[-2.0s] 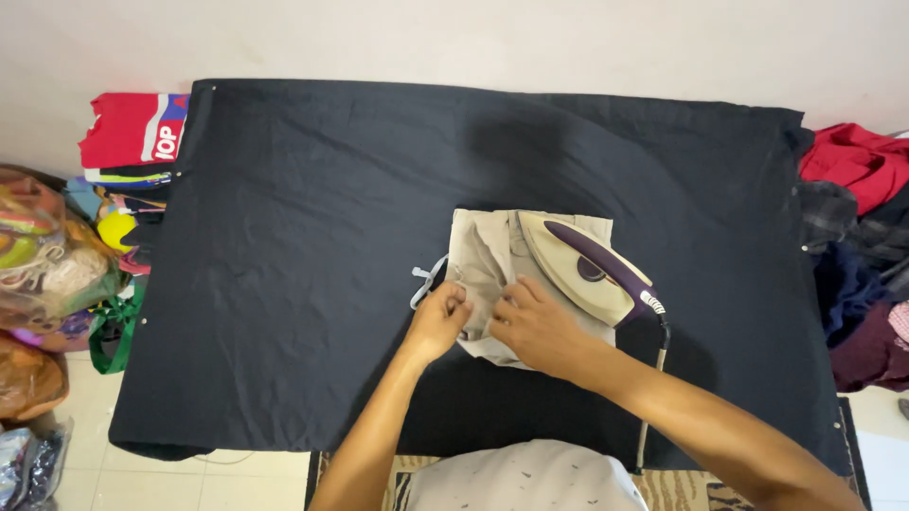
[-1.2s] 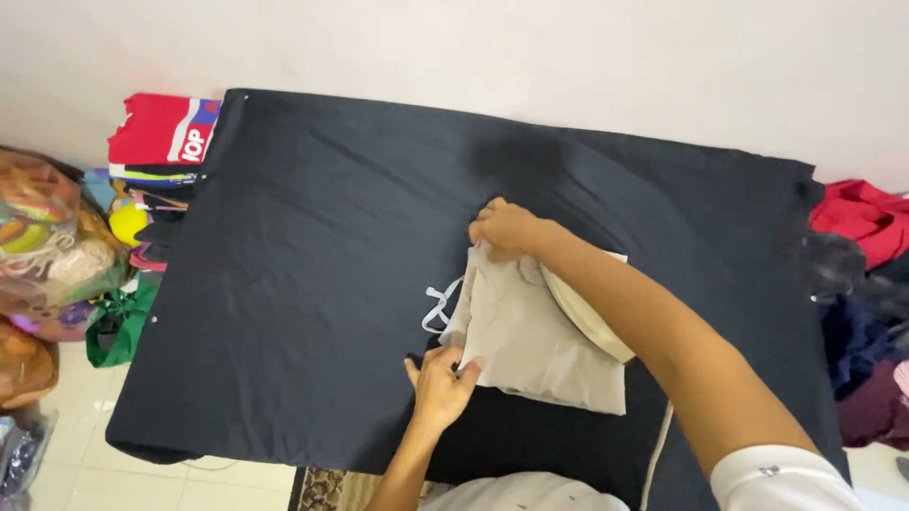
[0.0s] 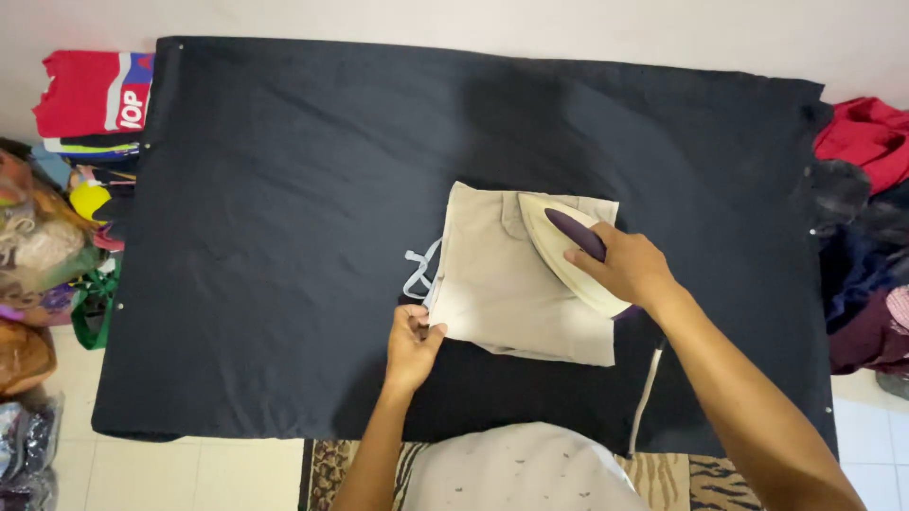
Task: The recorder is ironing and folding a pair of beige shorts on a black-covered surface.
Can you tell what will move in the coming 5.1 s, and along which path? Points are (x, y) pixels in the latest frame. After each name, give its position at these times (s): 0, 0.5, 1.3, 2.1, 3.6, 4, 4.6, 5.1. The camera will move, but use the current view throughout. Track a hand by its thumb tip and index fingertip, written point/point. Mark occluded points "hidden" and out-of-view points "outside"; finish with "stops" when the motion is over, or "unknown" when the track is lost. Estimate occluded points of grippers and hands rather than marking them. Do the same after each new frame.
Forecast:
beige shorts: (524, 275) (529, 288) (540, 291) (529, 300) (547, 299) (530, 288) (534, 293) (533, 315)
cream and purple iron: (581, 255) (574, 246) (505, 270) (472, 266) (545, 346) (592, 343) (554, 370) (544, 339)
left hand: (443, 324)/(428, 310) (448, 209)/(439, 182) (451, 275)/(441, 289) (433, 273)/(429, 285) (426, 324)/(417, 334) (432, 331)/(426, 338) (430, 337)/(433, 341) (472, 318)/(446, 281)
right hand: (566, 256)/(588, 247) (557, 233)/(576, 236) (488, 248)/(497, 259) (454, 234)/(467, 247) (530, 349)/(546, 333) (594, 350)/(602, 342) (559, 385)/(565, 373) (540, 313)/(555, 323)

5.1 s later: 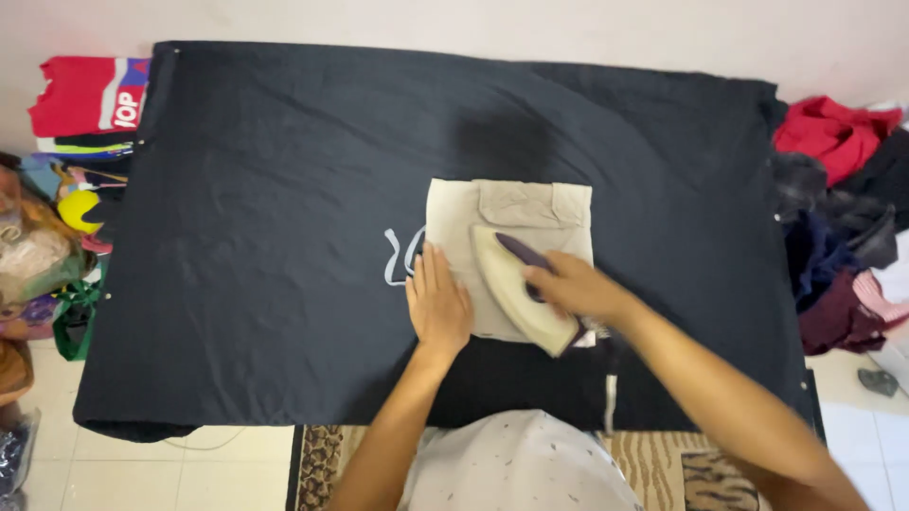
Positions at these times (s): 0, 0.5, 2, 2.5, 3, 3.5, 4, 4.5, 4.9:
cream and purple iron: (527, 290) (478, 262) (475, 343) (568, 229) (571, 237) (493, 220) (510, 285) (601, 299) (634, 298)
left hand: (460, 284)/(437, 247) (453, 296)/(439, 266) (376, 264)/(352, 245) (492, 243)/(473, 204) (473, 243)/(450, 208) (303, 375)/(267, 358) (310, 368)/(282, 349) (371, 301)/(327, 279) (469, 258)/(450, 223)
right hand: (524, 274)/(539, 288) (467, 242)/(485, 252) (459, 347)/(478, 338) (563, 192)/(572, 211) (561, 198)/(571, 219) (477, 185)/(498, 194) (491, 279)/(510, 274) (606, 294)/(605, 287) (640, 273)/(648, 277)

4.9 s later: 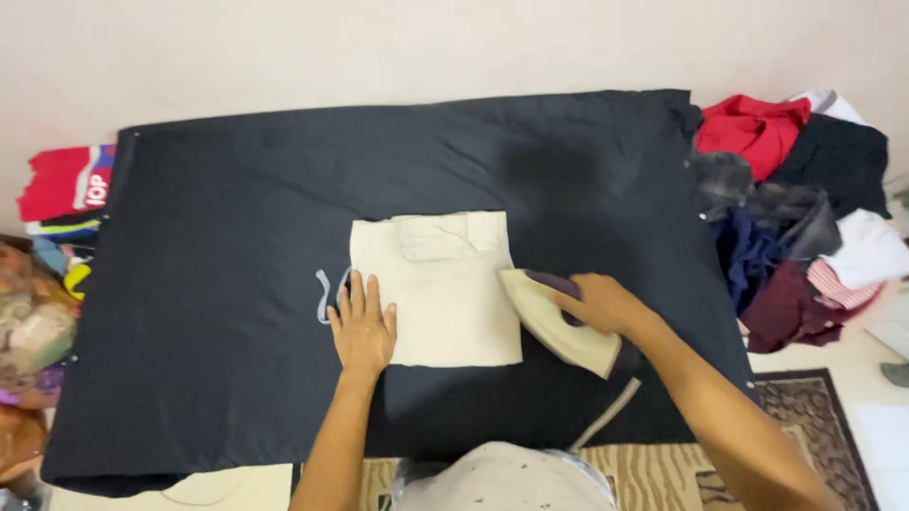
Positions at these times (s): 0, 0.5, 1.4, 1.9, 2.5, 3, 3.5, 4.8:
cream and purple iron: (564, 321) (498, 257) (529, 337) (500, 359) (525, 244) (587, 209) (595, 213) (585, 248)
left hand: (393, 309)/(370, 278) (394, 309)/(370, 279) (377, 308)/(368, 279) (375, 311)/(367, 281) (462, 236)/(447, 203) (366, 217)/(328, 205) (382, 241)/(367, 229) (380, 299)/(346, 288)
right hand: (552, 299)/(569, 299) (498, 236)/(516, 232) (534, 370)/(536, 352) (507, 382)/(507, 376) (520, 223)/(533, 234) (578, 187)/(604, 165) (497, 230)/(497, 222) (569, 232)/(580, 232)

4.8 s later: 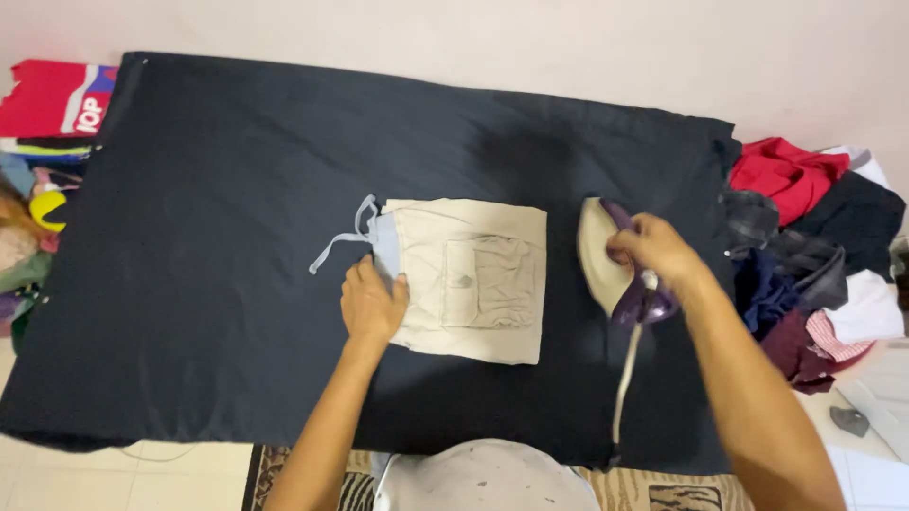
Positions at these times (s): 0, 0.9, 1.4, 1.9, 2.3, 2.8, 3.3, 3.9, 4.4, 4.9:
cream and purple iron: (621, 263) (543, 257) (517, 227) (449, 237) (443, 224) (407, 238) (431, 283) (412, 344) (416, 291) (419, 280)
left hand: (401, 277)/(367, 260) (479, 282)/(463, 244) (440, 281)/(403, 243) (411, 310)/(361, 297) (410, 311)/(364, 299) (394, 327)/(369, 322) (341, 330)/(342, 320) (317, 324)/(340, 315) stops
right hand: (607, 244)/(617, 244) (536, 262)/(546, 243) (507, 227)/(525, 210) (435, 244)/(452, 221) (429, 230)/(445, 210) (396, 248)/(414, 229) (427, 293)/(427, 261) (386, 318)/(397, 333) (400, 265)/(402, 283) (405, 248)/(407, 267)

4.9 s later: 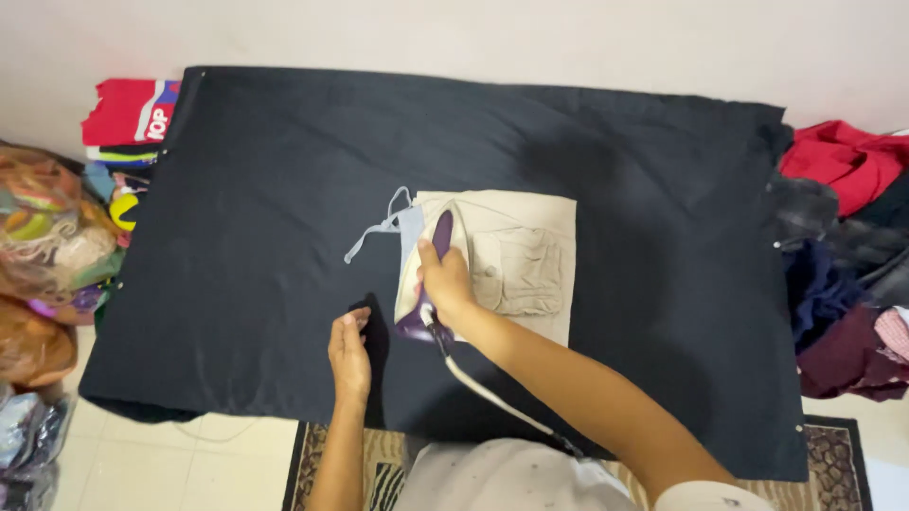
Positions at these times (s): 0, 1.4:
cream and purple iron: (436, 274) (519, 347)
left hand: (345, 318)/(361, 314) (422, 302)/(400, 314)
right hand: (423, 244)/(425, 262) (511, 370)/(530, 353)

